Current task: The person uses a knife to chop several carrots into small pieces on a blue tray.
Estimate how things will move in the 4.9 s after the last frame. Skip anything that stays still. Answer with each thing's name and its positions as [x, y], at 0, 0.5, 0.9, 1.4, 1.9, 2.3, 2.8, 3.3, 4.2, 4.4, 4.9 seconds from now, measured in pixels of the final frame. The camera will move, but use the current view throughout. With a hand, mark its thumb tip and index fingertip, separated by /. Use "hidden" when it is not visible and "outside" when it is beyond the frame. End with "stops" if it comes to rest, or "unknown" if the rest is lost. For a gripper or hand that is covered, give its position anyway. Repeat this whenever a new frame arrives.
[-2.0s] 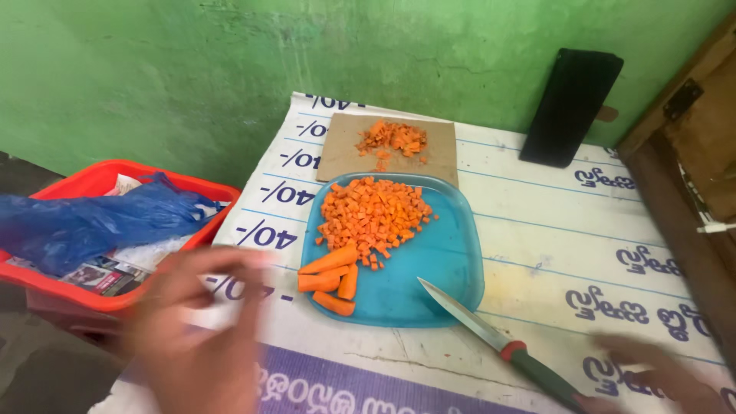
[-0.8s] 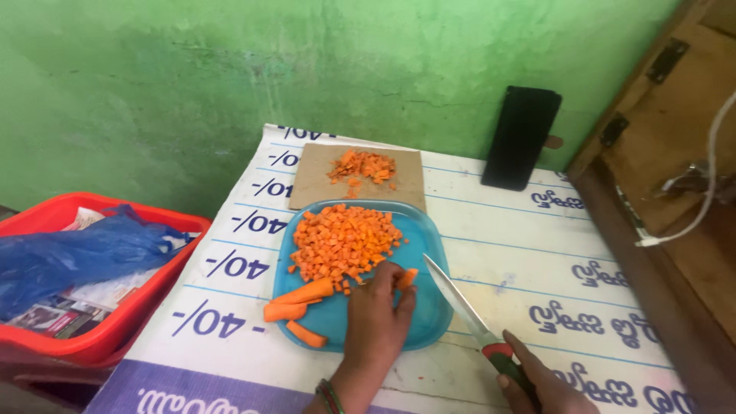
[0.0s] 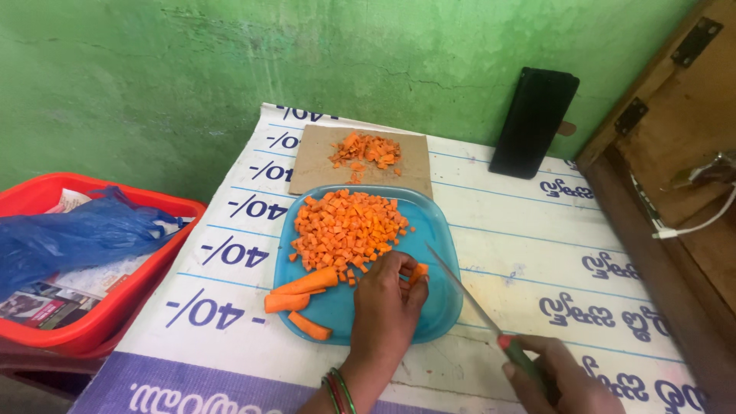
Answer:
knife with green and red handle: [492, 327] [485, 331] [479, 335] [480, 334] [467, 328] [464, 332] [459, 332] [454, 335] [474, 356] [484, 350] [547, 352]
blue plastic tray: [368, 265] [368, 265] [368, 265] [368, 265] [368, 265] [368, 265] [368, 265] [368, 265] [368, 265] [368, 265] [380, 283]
thick carrot piece: [416, 274] [417, 275] [417, 276] [418, 281] [418, 282] [419, 283] [421, 278] [417, 279] [400, 272] [408, 284] [409, 315]
left hand: [423, 278]/[415, 271] [422, 280]/[415, 272] [424, 281]/[416, 271] [425, 286]/[413, 274] [424, 292]/[415, 277] [427, 291]/[418, 280] [428, 287]/[415, 275] [424, 289]/[411, 280] [403, 274]/[396, 256] [401, 280]/[391, 261] [442, 366]/[443, 368]
right hand: [512, 368]/[522, 347] [517, 365]/[513, 332] [519, 376]/[504, 332] [512, 382]/[507, 336] [497, 367]/[489, 326] [491, 376]/[480, 328] [495, 392]/[480, 332] [488, 397]/[469, 334] outside/[497, 362] [523, 397]/[520, 363] [567, 386]/[573, 374]

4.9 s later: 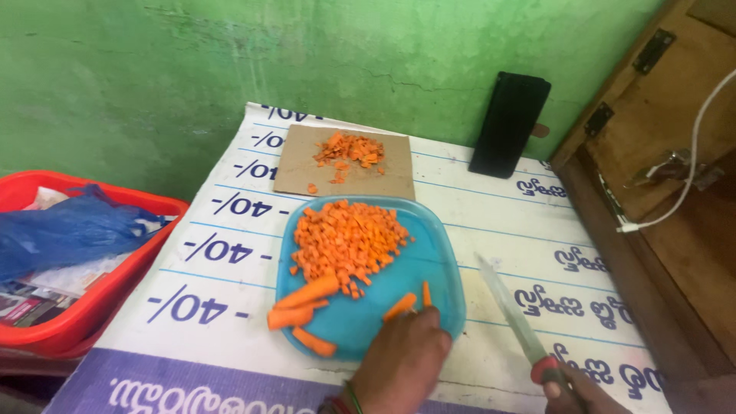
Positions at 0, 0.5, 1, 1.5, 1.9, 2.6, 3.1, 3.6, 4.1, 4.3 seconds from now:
knife with green and red handle: [528, 343] [545, 321] [477, 245] [484, 263] [484, 271] [472, 294] [465, 283] [476, 264] [457, 286] [457, 288]
blue plastic tray: [370, 277] [413, 316] [406, 310] stops
thick carrot piece: [399, 307] [447, 344] [428, 274] [456, 283] [459, 285] [460, 306] [455, 290] [440, 285] [447, 299] [449, 300]
left hand: [431, 354]/[432, 357] [445, 351]/[432, 333] [432, 283]/[435, 271] [454, 283]/[459, 271] [445, 280]/[460, 291] [449, 289]/[447, 323] [434, 277]/[445, 311] [422, 272]/[441, 302] [433, 281]/[443, 316] [439, 288]/[444, 317]
right hand: [547, 373]/[552, 362] [564, 346]/[545, 340] [472, 266]/[470, 267] [492, 274]/[486, 275] [466, 303]/[491, 290] [450, 315]/[478, 308] [446, 302]/[477, 300] [452, 295]/[491, 287] [439, 310]/[479, 304] [440, 307]/[476, 306]

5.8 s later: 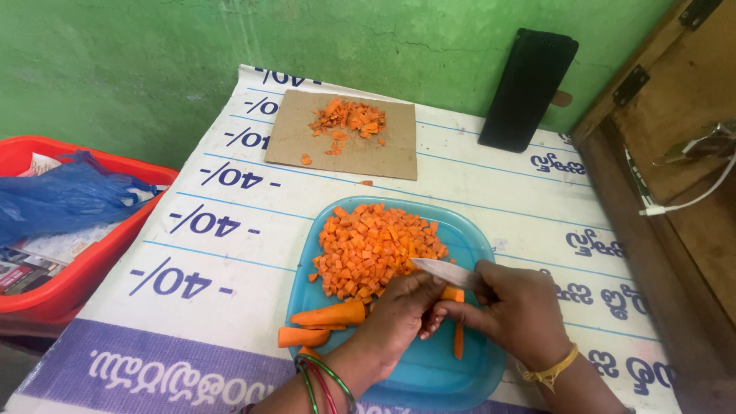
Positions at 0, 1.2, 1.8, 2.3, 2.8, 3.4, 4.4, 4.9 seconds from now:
knife with green and red handle: [462, 277] [478, 256] [463, 294] [459, 290] [473, 252] [462, 272] [460, 278] [447, 284]
thick carrot piece: [450, 294] [440, 277] [457, 309] [461, 298] [439, 270] [446, 284] [461, 293] [454, 291]
left hand: [439, 275]/[438, 308] [429, 275]/[441, 275] [446, 296]/[445, 313] [443, 296]/[456, 295] [429, 266]/[438, 269] [436, 267]/[442, 296] [448, 287]/[459, 291] [442, 284]/[456, 282]
right hand: [443, 310]/[489, 297] [472, 267]/[493, 279] [443, 322]/[489, 307] [446, 305]/[477, 304] [484, 262]/[492, 275] [436, 305]/[481, 286] [447, 298]/[480, 296] [440, 301]/[475, 301]

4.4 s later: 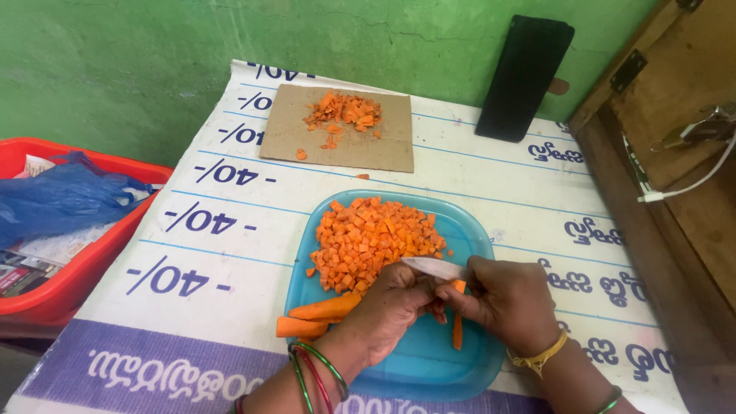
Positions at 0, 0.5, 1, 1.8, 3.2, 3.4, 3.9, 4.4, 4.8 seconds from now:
knife with green and red handle: [453, 271] [440, 277] [451, 256] [473, 250] [453, 287] [438, 295] [464, 238] [482, 236] [497, 227]
thick carrot piece: [454, 286] [447, 284] [428, 265] [448, 271] [455, 297] [453, 297] [475, 245] hidden hidden
thin carrot strip: [458, 329] [458, 329] [458, 329] [458, 329] [458, 329] [458, 329] [458, 329] [451, 313] [451, 301]
left hand: [441, 280]/[453, 284] [434, 277]/[449, 275] [428, 264]/[440, 257] [435, 264]/[445, 264] [438, 290]/[449, 287] [441, 287]/[448, 291] [415, 258]/[414, 235] [453, 326]/[442, 305] [447, 314]/[439, 301]
right hand: [440, 292]/[474, 289] [433, 295]/[469, 294] [446, 274]/[471, 278] [442, 292]/[492, 275] [439, 307]/[465, 298] [434, 309]/[460, 301] [457, 268]/[485, 257] [480, 248]/[491, 252] [509, 234]/[507, 243]

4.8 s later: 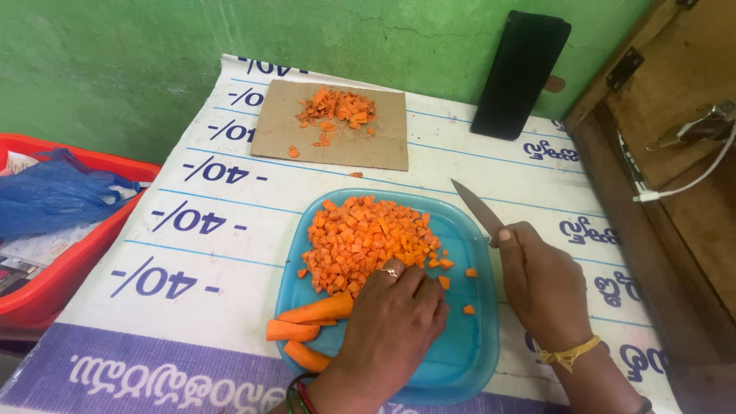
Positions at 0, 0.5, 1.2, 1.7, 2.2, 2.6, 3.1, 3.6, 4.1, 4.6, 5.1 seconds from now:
knife with green and red handle: [495, 227] [491, 226] [465, 255] [515, 239] [494, 186] [466, 205] [471, 211] [466, 212] [463, 211] [465, 203] [494, 187]
thin carrot strip: [447, 302] [447, 285] [447, 265] [473, 219] [469, 225] [463, 222] [468, 225] [468, 228] [470, 227] [471, 217] [454, 204]
left hand: [441, 317]/[434, 303] [449, 289]/[442, 279] [428, 267]/[441, 260] [445, 226]/[475, 207] [456, 209]/[466, 223] [452, 216]/[458, 234] [454, 220]/[459, 233] [453, 227]/[462, 240] [452, 225]/[456, 238] [452, 211]/[460, 225] [445, 204]/[453, 198]
right hand: [507, 234]/[504, 242] [500, 240]/[499, 247] [438, 286]/[482, 274] [501, 249]/[523, 251] [479, 206]/[507, 215] [447, 232]/[482, 227] [453, 226]/[484, 234] [450, 227]/[491, 234] [449, 226]/[485, 232] [453, 214]/[478, 230] [471, 206]/[500, 213]

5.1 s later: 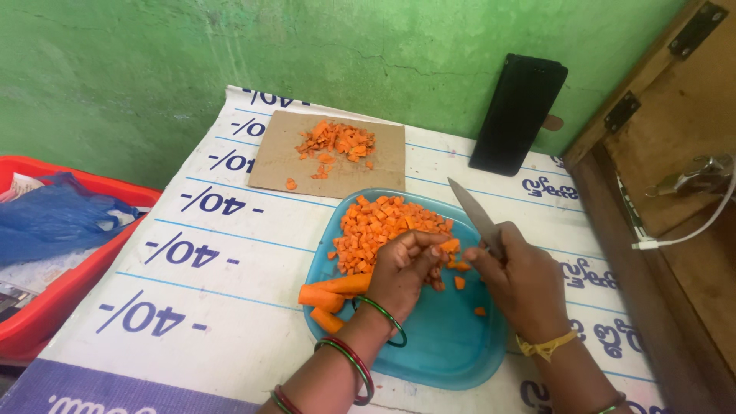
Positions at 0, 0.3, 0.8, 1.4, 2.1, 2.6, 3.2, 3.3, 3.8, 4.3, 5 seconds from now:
knife with green and red handle: [489, 232] [470, 247] [463, 250] [479, 229] [463, 248] [468, 239] [466, 251] [464, 254] [463, 245] [463, 239] [481, 231]
thin carrot strip: [449, 246] [470, 264] [470, 264] [451, 248] [466, 264] [452, 252] [467, 267] [467, 271] [469, 264] [470, 259] [450, 247]
left hand: [440, 247]/[447, 241] [457, 264]/[463, 265] [452, 263]/[459, 262] [444, 250]/[447, 241] [450, 263]/[456, 263] [444, 254]/[452, 249] [446, 273]/[456, 267] [446, 271]/[453, 271] [449, 263]/[458, 258] [455, 263]/[459, 257] [441, 251]/[447, 241]
right hand: [465, 251]/[495, 258] [448, 265]/[478, 276] [444, 265]/[469, 276] [477, 240]/[492, 252] [444, 268]/[467, 279] [466, 257]/[485, 263] [447, 269]/[481, 279] [447, 272]/[481, 280] [451, 265]/[469, 273] [457, 259]/[463, 269] [482, 243]/[491, 251]

